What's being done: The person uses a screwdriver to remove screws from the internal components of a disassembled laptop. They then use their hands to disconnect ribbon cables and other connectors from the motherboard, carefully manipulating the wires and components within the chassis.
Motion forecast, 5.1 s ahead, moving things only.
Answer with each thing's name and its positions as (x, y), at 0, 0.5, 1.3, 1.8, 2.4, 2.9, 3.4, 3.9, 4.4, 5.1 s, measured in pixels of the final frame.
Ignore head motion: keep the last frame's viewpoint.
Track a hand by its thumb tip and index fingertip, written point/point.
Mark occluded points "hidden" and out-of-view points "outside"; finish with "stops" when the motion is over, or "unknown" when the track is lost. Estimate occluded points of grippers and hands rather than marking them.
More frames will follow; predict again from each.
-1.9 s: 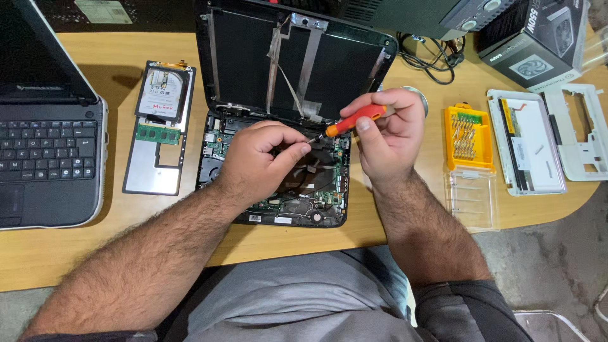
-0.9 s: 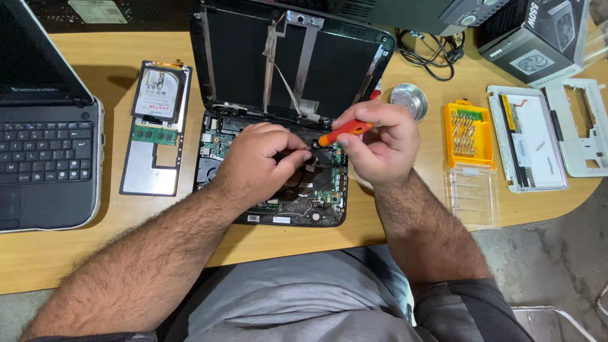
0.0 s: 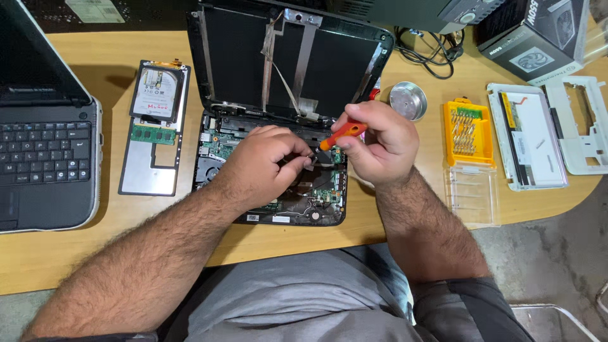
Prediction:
red and orange screwdriver: (342, 134) (346, 132) (381, 182) (379, 179) (366, 189) (369, 186) (371, 185) (371, 183) (374, 181) (384, 173)
left hand: (306, 160)/(307, 157) (306, 156)/(306, 150) (310, 202)/(308, 198) (305, 203)/(307, 197) (313, 202)/(308, 198) (307, 206)/(307, 199) (306, 205)/(305, 200) (313, 202)/(312, 207) (324, 207)/(315, 197) (321, 196)/(321, 195)
right hand: (340, 140)/(346, 108) (346, 138)/(357, 104) (385, 185)/(397, 164) (382, 177)/(392, 161) (373, 194)/(378, 175) (374, 187)/(382, 172) (377, 186)/(384, 170) (375, 186)/(383, 169) (374, 185)/(394, 174) (387, 171)/(415, 173)

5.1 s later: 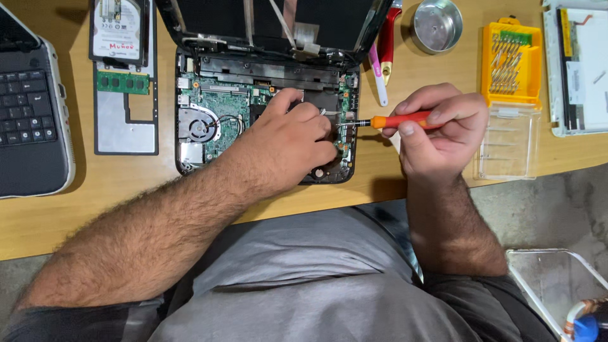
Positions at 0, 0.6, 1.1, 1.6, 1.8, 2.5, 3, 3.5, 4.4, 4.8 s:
red and orange screwdriver: (399, 121) (385, 139) (374, 148) (378, 149) (380, 149) (369, 157) (355, 162) (348, 163) stops
left hand: (323, 151)/(324, 149) (312, 145)/(315, 153) (308, 160)/(312, 152) (314, 146)/(328, 152) (313, 150)/(317, 157) (306, 143)/(320, 151) (317, 150)/(323, 151) (305, 157)/(317, 151) (310, 153)/(309, 151) (306, 154)/(310, 151)
right hand: (404, 119)/(439, 120) (384, 145)/(434, 125) (373, 156)/(414, 138) (382, 152)/(417, 141) (385, 151)/(422, 140) (366, 166)/(409, 153) (349, 171)/(381, 167) (342, 171)/(370, 171) (345, 169)/(373, 168) (339, 165)/(366, 167)

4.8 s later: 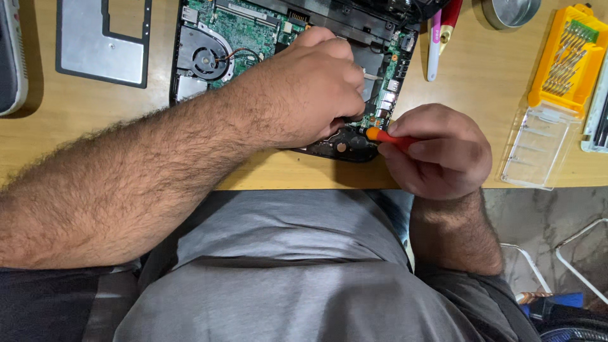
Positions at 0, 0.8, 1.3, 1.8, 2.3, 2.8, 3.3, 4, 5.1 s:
left hand: (333, 122)/(340, 119) (337, 128)/(337, 119) (334, 115)/(338, 120) (323, 115)/(336, 121) (321, 113)/(330, 120) (325, 116)/(333, 120) (338, 121)/(334, 120) (338, 123)/(339, 121) (336, 113)/(340, 119)
right hand: (379, 144)/(416, 154) (378, 147)/(417, 156) (377, 146)/(415, 155) (378, 145)/(415, 154) (380, 140)/(416, 145) (382, 142)/(416, 147) (394, 141)/(438, 145) (389, 147)/(430, 153) (381, 145)/(416, 154)

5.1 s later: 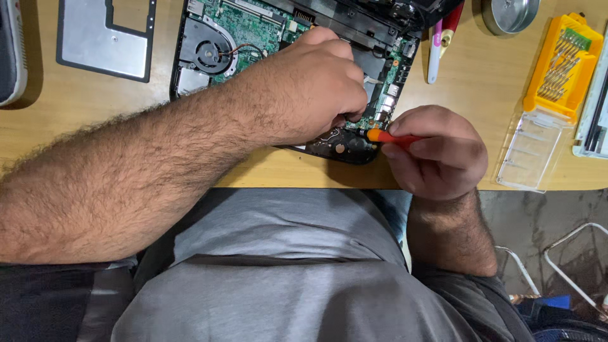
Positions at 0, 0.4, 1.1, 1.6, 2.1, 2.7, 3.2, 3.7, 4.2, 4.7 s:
red and orange screwdriver: (393, 139) (392, 138) (389, 136) (377, 137) (358, 137) (368, 134) (371, 140) (386, 140) (396, 135) (395, 133)
left hand: (339, 113)/(343, 119) (337, 114)/(340, 119) (339, 112)/(336, 119) (334, 114)/(339, 119) (337, 111)/(340, 116) (339, 116)/(339, 118) (346, 118)/(341, 113) (348, 127)/(345, 116) (349, 132)/(344, 117) (346, 125)/(344, 116)
right hand: (384, 146)/(418, 154) (383, 143)/(417, 153) (377, 143)/(411, 152) (383, 146)/(391, 129) (381, 147)/(372, 131) (359, 149)/(401, 129) (371, 150)/(399, 142) (377, 148)/(384, 143) (378, 142)/(392, 140) (376, 135)/(393, 131)

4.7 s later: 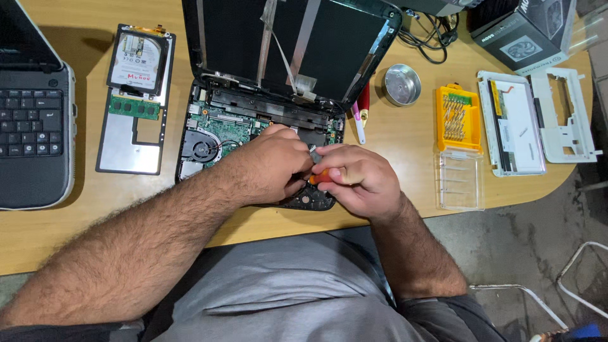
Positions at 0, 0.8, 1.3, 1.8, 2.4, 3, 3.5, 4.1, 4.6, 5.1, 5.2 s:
red and orange screwdriver: (322, 177) (324, 179) (370, 154) (386, 145) (383, 155) stops
right hand: (316, 182)/(324, 177) (314, 188)/(326, 182) (376, 157)/(400, 155) (385, 149)/(401, 153) (378, 158)/(384, 153) (312, 184)/(315, 181) (319, 182)/(322, 184) (316, 185)/(316, 179) (315, 179)/(316, 181) stops

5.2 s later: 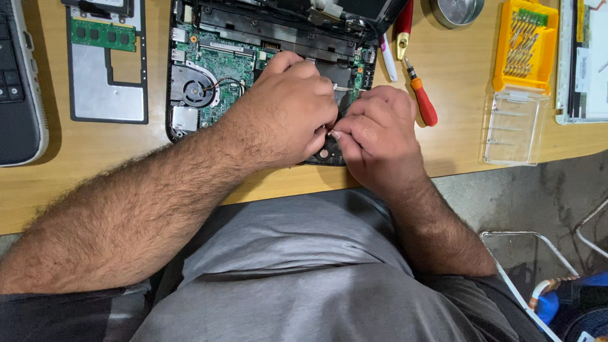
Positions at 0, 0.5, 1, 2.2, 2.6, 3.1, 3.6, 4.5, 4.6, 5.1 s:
right hand: (337, 122)/(340, 128) (345, 128)/(336, 127) (335, 119)/(337, 129) (326, 124)/(324, 127) (328, 125)/(331, 130) (319, 126)/(330, 124) (327, 124)/(334, 124) (328, 121)/(333, 125) (327, 123)/(333, 125) (325, 125)/(332, 126)

